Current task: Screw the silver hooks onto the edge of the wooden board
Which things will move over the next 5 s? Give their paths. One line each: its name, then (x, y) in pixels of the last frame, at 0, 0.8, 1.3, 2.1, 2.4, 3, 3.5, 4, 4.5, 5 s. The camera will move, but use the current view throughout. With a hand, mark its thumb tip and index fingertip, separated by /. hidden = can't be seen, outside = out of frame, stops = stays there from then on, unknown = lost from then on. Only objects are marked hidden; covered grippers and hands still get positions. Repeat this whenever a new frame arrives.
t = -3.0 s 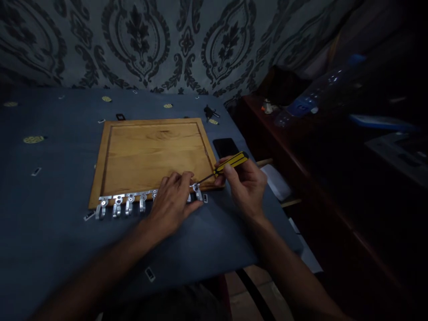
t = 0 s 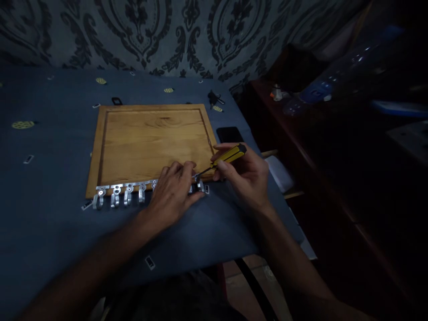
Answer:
yellow and black screwdriver: (223, 159) (220, 159) (233, 159) (224, 160) (223, 159) (220, 163) (239, 159) (226, 161) (219, 160) (220, 159)
right hand: (216, 160)/(214, 154) (209, 160)/(214, 167) (223, 157)/(222, 157) (213, 161)/(216, 164) (212, 161)/(213, 159) (206, 163)/(208, 168) (228, 157)/(224, 158) (215, 160)/(213, 161) (206, 164)/(204, 164) (212, 165)/(203, 156)

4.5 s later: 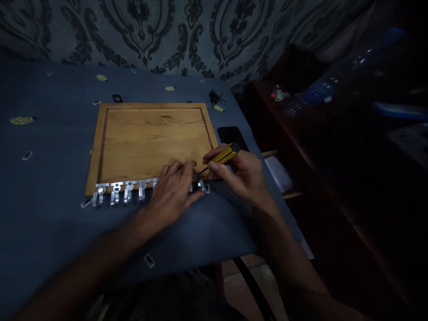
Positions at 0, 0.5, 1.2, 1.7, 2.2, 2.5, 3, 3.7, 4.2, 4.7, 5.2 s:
yellow and black screwdriver: (220, 159) (222, 158) (225, 159) (224, 159) (222, 159) (256, 151) (228, 159) (222, 161) (220, 161) (235, 159) (231, 160)
right hand: (207, 163)/(205, 163) (214, 164)/(205, 155) (213, 159)/(218, 160) (216, 162)/(212, 157) (210, 161)/(212, 161) (244, 149)/(241, 149) (223, 155)/(223, 156) (212, 166)/(211, 161) (204, 166)/(212, 163) (225, 158)/(229, 156) (220, 160)/(225, 159)

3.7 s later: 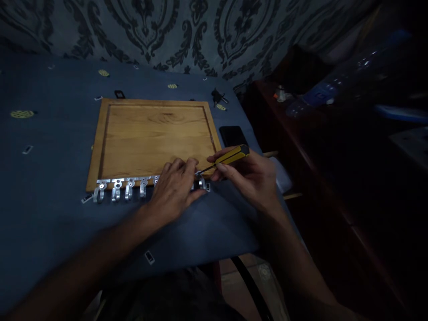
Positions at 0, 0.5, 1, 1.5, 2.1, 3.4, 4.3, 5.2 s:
yellow and black screwdriver: (225, 159) (223, 159) (238, 157) (234, 159) (230, 159) (228, 163) (235, 162) (228, 162)
right hand: (214, 164)/(214, 159) (207, 164)/(214, 161) (229, 156)/(232, 154) (223, 158)/(228, 157) (216, 161)/(224, 159) (216, 164)/(222, 166) (226, 163)/(227, 162) (213, 159)/(218, 167)

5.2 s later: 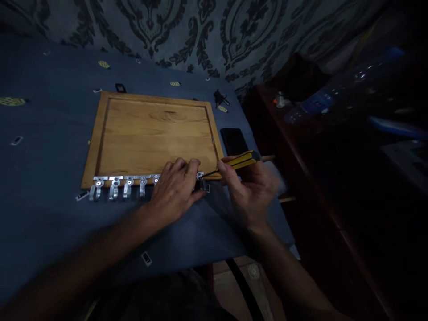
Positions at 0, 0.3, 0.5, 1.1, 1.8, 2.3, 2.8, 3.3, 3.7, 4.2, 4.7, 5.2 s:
yellow and black screwdriver: (232, 164) (247, 164) (249, 162) (234, 168) (233, 167) (252, 167) (239, 167) (236, 169) (232, 165) (249, 165) (240, 165) (239, 163)
right hand: (217, 161)/(221, 168) (235, 162)/(238, 159) (238, 160)/(242, 162) (221, 170)/(227, 168) (216, 169)/(224, 169) (244, 165)/(246, 168) (226, 166)/(230, 167) (224, 173)/(221, 168) (217, 164)/(220, 168) (237, 161)/(237, 160) (226, 165)/(227, 166) (225, 163)/(228, 161)

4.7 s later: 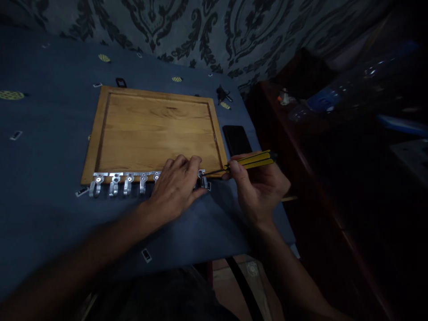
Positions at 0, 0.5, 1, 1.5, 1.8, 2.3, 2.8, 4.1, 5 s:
yellow and black screwdriver: (243, 163) (243, 161) (238, 162) (235, 162) (237, 162) (248, 165) (238, 165) (276, 165) (240, 169)
right hand: (228, 163)/(230, 164) (228, 160)/(231, 159) (219, 164)/(227, 157) (222, 164)/(222, 164) (224, 164)/(226, 164) (238, 163)/(237, 161) (223, 166)/(226, 164) (255, 160)/(249, 162) (222, 168)/(222, 168)

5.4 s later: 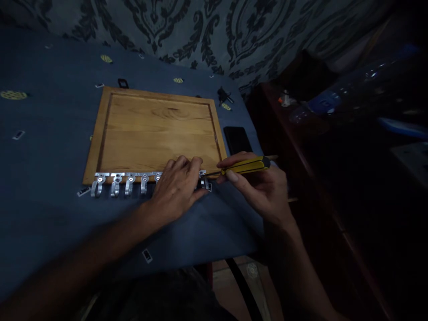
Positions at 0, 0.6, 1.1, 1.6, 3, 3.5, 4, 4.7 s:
yellow and black screwdriver: (239, 168) (234, 168) (254, 173) (245, 170) (240, 168) (252, 170) (244, 169) (239, 168)
right hand: (224, 171)/(221, 168) (220, 168)/(219, 168) (240, 169)/(235, 166) (232, 168)/(227, 169) (225, 170)/(227, 168) (239, 168)/(236, 167) (231, 169)/(229, 166) (222, 167)/(224, 169)

